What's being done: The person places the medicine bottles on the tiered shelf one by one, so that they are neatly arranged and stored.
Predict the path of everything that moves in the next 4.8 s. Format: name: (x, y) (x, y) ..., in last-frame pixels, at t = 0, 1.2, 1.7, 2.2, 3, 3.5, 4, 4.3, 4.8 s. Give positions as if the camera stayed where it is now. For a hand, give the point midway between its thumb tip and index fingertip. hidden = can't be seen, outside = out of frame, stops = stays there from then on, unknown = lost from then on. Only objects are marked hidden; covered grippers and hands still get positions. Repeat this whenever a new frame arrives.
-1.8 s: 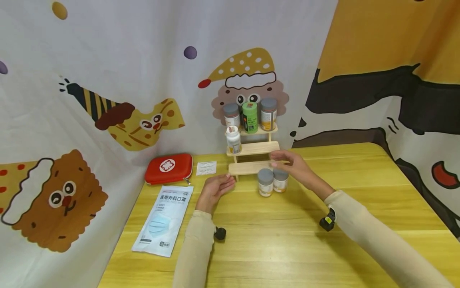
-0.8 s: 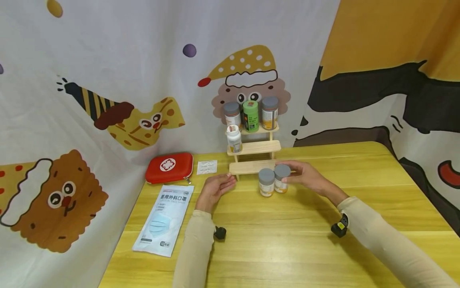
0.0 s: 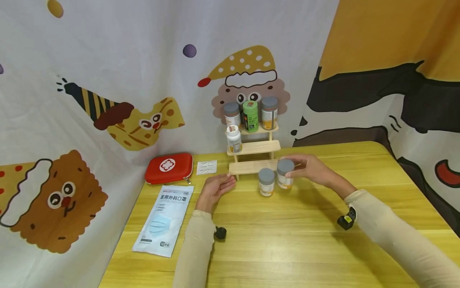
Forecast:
gray-capped medicine bottle with orange-and-white label: (285, 174) (270, 147) (258, 139) (253, 136) stops
right hand: (285, 167) (268, 137) (257, 131) (252, 128) (252, 129) (253, 130) (255, 131) (259, 133) (265, 146)

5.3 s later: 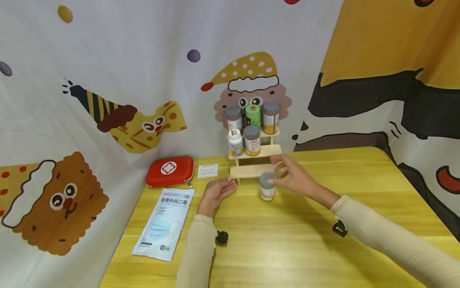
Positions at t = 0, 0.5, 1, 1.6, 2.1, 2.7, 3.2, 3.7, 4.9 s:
gray-capped medicine bottle with mostly white label: (267, 186) (267, 186) (268, 186) (268, 187) (269, 183) (270, 169) (270, 160) (272, 148) (271, 139)
right hand: (271, 170) (268, 178) (267, 181) (268, 182) (269, 177) (272, 163) (270, 154) (273, 144) (272, 133)

